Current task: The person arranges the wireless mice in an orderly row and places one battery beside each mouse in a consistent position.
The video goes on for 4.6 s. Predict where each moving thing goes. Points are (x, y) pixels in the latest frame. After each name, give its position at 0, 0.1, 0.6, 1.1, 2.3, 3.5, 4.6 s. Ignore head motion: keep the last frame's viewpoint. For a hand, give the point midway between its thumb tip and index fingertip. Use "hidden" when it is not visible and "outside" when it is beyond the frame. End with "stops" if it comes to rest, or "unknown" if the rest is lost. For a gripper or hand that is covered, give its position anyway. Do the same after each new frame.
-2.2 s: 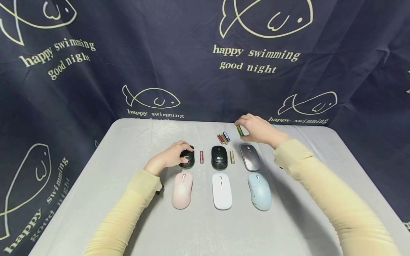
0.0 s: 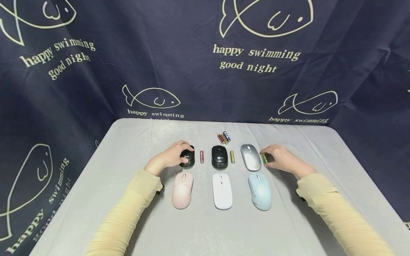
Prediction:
right hand: (268, 159) (268, 160) (268, 159) (267, 154) (241, 137) (228, 136) (222, 139)

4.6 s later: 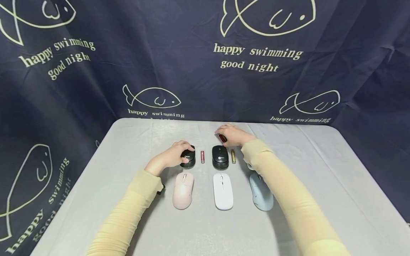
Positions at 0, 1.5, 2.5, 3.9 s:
red battery: (220, 139) (221, 137) (219, 136) (211, 161)
right hand: (223, 139) (225, 138) (220, 137) (212, 160)

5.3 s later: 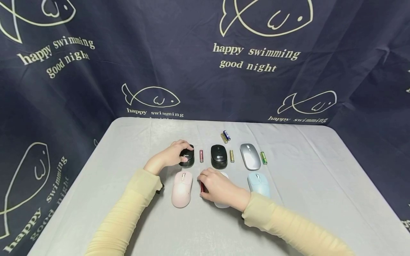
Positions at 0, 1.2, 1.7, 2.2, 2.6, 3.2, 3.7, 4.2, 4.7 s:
right hand: (203, 187) (202, 186) (208, 175) (215, 162) (218, 153) (225, 140) stops

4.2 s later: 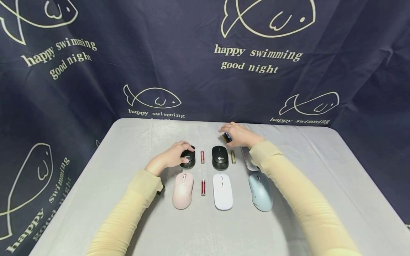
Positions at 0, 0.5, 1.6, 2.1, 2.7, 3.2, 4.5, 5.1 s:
gold battery: (225, 139) (224, 138) (224, 139) (227, 136) (235, 134) (238, 136) (245, 164) (244, 179)
right hand: (227, 138) (228, 139) (228, 140) (231, 138) (238, 135) (240, 136) (246, 165) (246, 180)

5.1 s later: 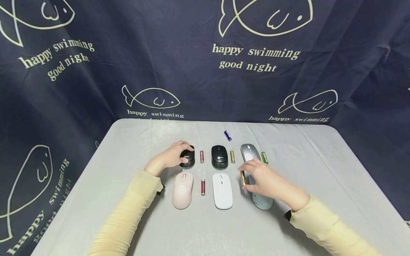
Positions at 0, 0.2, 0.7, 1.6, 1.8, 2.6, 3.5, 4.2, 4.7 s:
gold battery: (243, 178) (242, 182) (240, 187) stops
right hand: (246, 179) (245, 183) (243, 189) (242, 190) (241, 190) (242, 169) (236, 139) (234, 134) (233, 134)

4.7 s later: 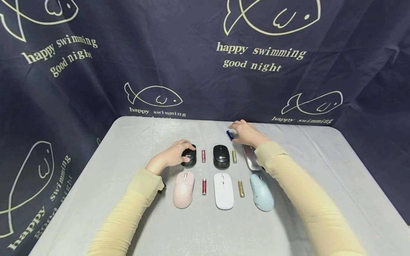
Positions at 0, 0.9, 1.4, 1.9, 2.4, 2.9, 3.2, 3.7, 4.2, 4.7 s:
blue battery: (230, 135) (230, 135) (230, 135) (235, 133) (244, 134) (256, 140) (266, 147) (280, 165) (281, 181) hidden
right hand: (235, 134) (234, 136) (234, 136) (238, 135) (248, 135) (259, 141) (271, 149) (284, 166) (285, 182) unknown

